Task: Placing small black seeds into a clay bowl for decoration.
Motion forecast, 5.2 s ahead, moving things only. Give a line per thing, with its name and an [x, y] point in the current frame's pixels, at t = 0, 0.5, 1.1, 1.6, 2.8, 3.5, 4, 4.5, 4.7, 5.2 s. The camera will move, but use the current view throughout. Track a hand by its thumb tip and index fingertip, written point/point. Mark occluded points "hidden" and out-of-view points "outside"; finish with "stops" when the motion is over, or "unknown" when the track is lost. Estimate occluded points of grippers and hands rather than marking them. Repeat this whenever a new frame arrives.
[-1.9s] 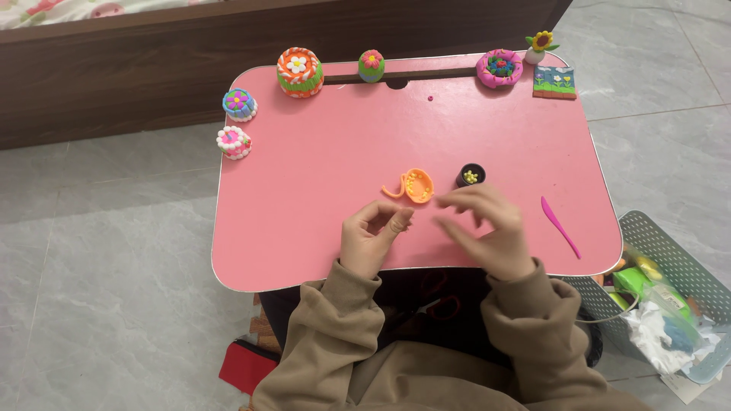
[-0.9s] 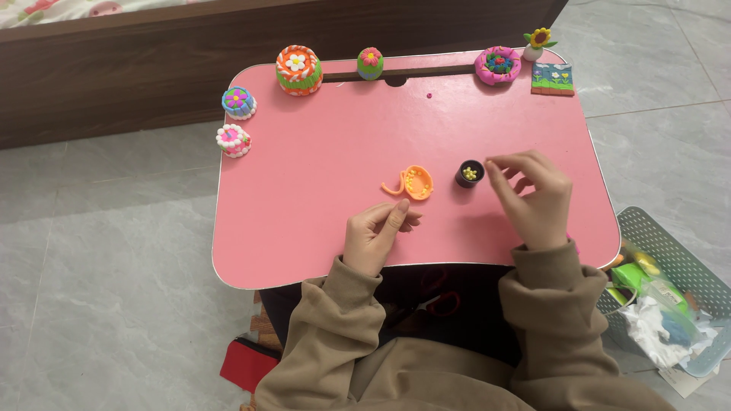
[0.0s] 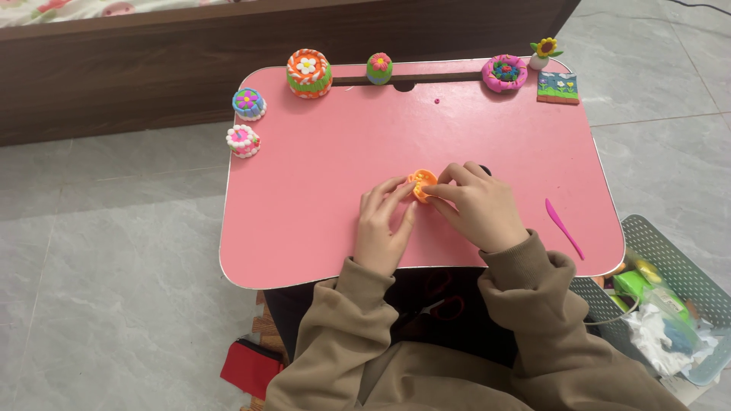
left hand: [415, 205]/[418, 183] [421, 199]/[417, 175] [415, 194]/[417, 176] [415, 189]/[416, 176] [409, 196]/[414, 177] [415, 191]/[417, 174] [425, 197]/[425, 191] [421, 203]/[420, 189] [422, 204]/[418, 189] [414, 197]/[417, 185]
right hand: [438, 195]/[433, 192] [438, 199]/[439, 198] [434, 186]/[437, 187] [431, 194]/[434, 191] [425, 202]/[434, 195] [429, 198]/[432, 189] [423, 203]/[427, 192] [426, 200]/[427, 191] [425, 203]/[421, 191] [439, 195]/[441, 188]

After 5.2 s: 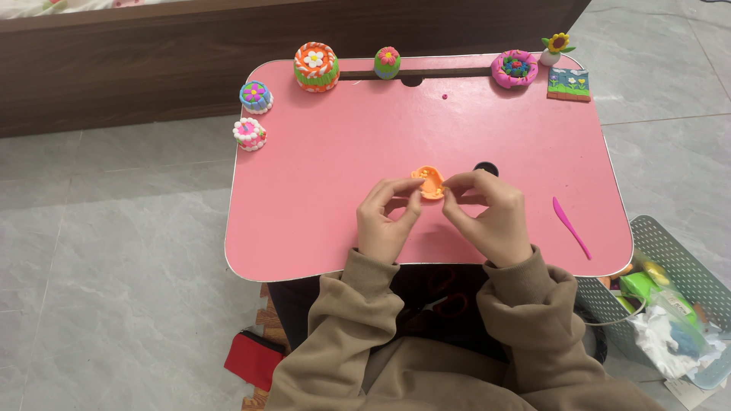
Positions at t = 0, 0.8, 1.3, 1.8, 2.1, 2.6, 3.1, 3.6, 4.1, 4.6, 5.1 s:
left hand: [419, 194]/[422, 182] [413, 189]/[418, 182] [408, 190]/[416, 184] [408, 188]/[414, 187] [424, 196]/[416, 187] [426, 200]/[416, 192] [411, 193]/[415, 192] [408, 189]/[414, 190] [420, 193]/[411, 187] [424, 190]/[412, 182] [455, 176]/[450, 173]
right hand: [444, 192]/[445, 185] [442, 198]/[444, 189] [444, 201]/[446, 193] [450, 194]/[447, 194] [445, 200]/[453, 192] [453, 198]/[457, 193] [486, 176]/[482, 180] [496, 171]/[486, 170] [483, 174]/[485, 164] [488, 173]/[497, 166] [489, 162]/[493, 157]

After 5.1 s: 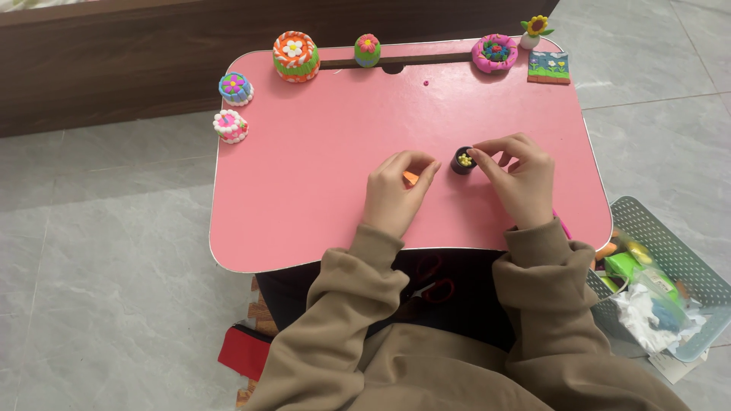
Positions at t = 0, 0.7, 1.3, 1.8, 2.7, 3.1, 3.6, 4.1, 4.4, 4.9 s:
left hand: [438, 167]/[433, 164] [448, 145]/[450, 142] [403, 177]/[404, 159] [397, 184]/[399, 164] stops
right hand: [473, 152]/[477, 147] [502, 147]/[497, 149] [414, 179]/[416, 171] [420, 171]/[421, 170] [408, 181]/[415, 177] [410, 183]/[414, 176] [408, 184]/[416, 177] stops

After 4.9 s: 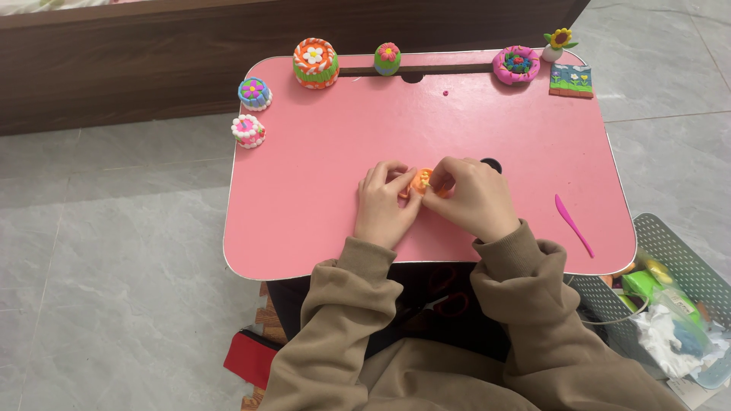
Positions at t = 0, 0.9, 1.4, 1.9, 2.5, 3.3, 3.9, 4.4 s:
left hand: [414, 195]/[418, 174] [427, 181]/[428, 169] [431, 186]/[432, 173] [433, 191]/[428, 179] [432, 193]/[428, 182] [430, 186]/[426, 173] [427, 185]/[423, 173] [421, 179]/[417, 170]
right hand: [428, 193]/[438, 189] [438, 182]/[436, 172] [435, 184]/[437, 179] [434, 189]/[437, 184] [455, 176]/[454, 174] [462, 183]/[462, 182] [467, 186]/[468, 188] [467, 190]/[467, 182]

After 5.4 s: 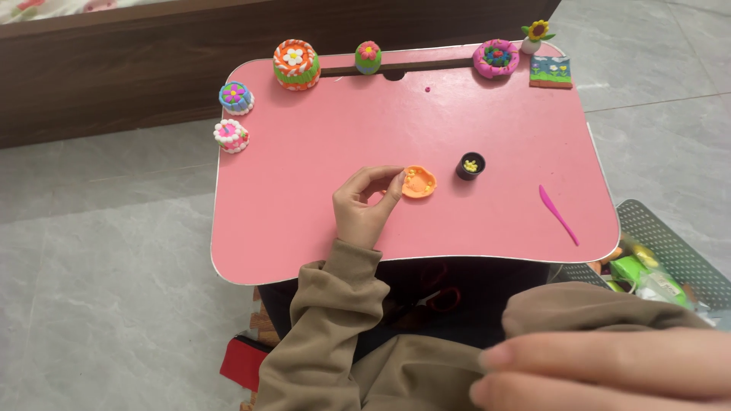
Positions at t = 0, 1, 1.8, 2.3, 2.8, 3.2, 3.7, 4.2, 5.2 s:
small clump of yellow clay seeds: [405, 170] [404, 172] [402, 172] [404, 174] [411, 178] [412, 181] [412, 183] [413, 187] [408, 175]
left hand: [405, 182]/[401, 172] [402, 185]/[400, 175] [402, 182]/[396, 173] [400, 179]/[399, 172] [408, 183]/[408, 174] [410, 187]/[408, 175] [416, 189]/[411, 177] [415, 192]/[410, 181] [406, 182]/[406, 172]
right hand: [614, 295]/[653, 285] [464, 247]/[479, 235] [499, 189]/[512, 175] [477, 159]/[476, 155] [461, 167]/[458, 163] [421, 183]/[414, 179] [419, 184]/[419, 183] [421, 185]/[418, 184] [447, 172]/[438, 171]

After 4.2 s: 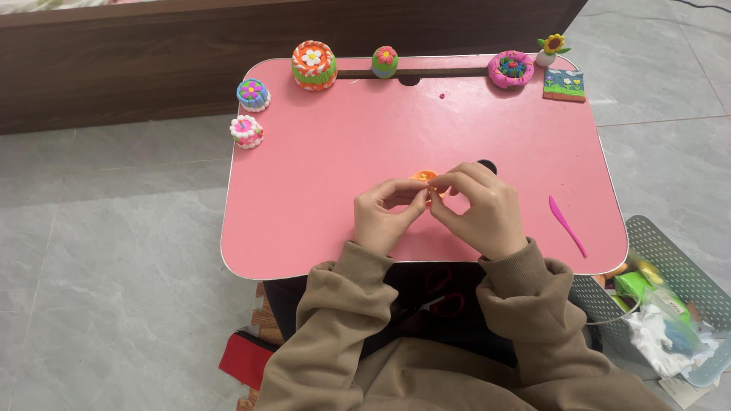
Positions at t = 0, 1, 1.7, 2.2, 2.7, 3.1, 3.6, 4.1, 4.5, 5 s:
small clump of yellow clay seeds: [428, 190] [423, 177] [424, 176] [425, 177] [420, 174] [418, 173] hidden hidden hidden hidden
left hand: [430, 195]/[425, 183] [421, 183]/[421, 174] [423, 185]/[418, 177] [424, 185]/[419, 177] [415, 180]/[415, 167] [419, 181]/[413, 172] [409, 176]/[409, 168] [415, 177]/[411, 173] [415, 176]/[413, 171] [423, 183]/[428, 175]
right hand: [436, 187]/[434, 186] [463, 175]/[454, 174] [456, 186]/[459, 180] [460, 181]/[458, 171] [452, 193]/[451, 184] [454, 192]/[451, 182] [455, 190]/[454, 184] [499, 163]/[509, 157] [498, 159]/[498, 150] [457, 184]/[452, 172]

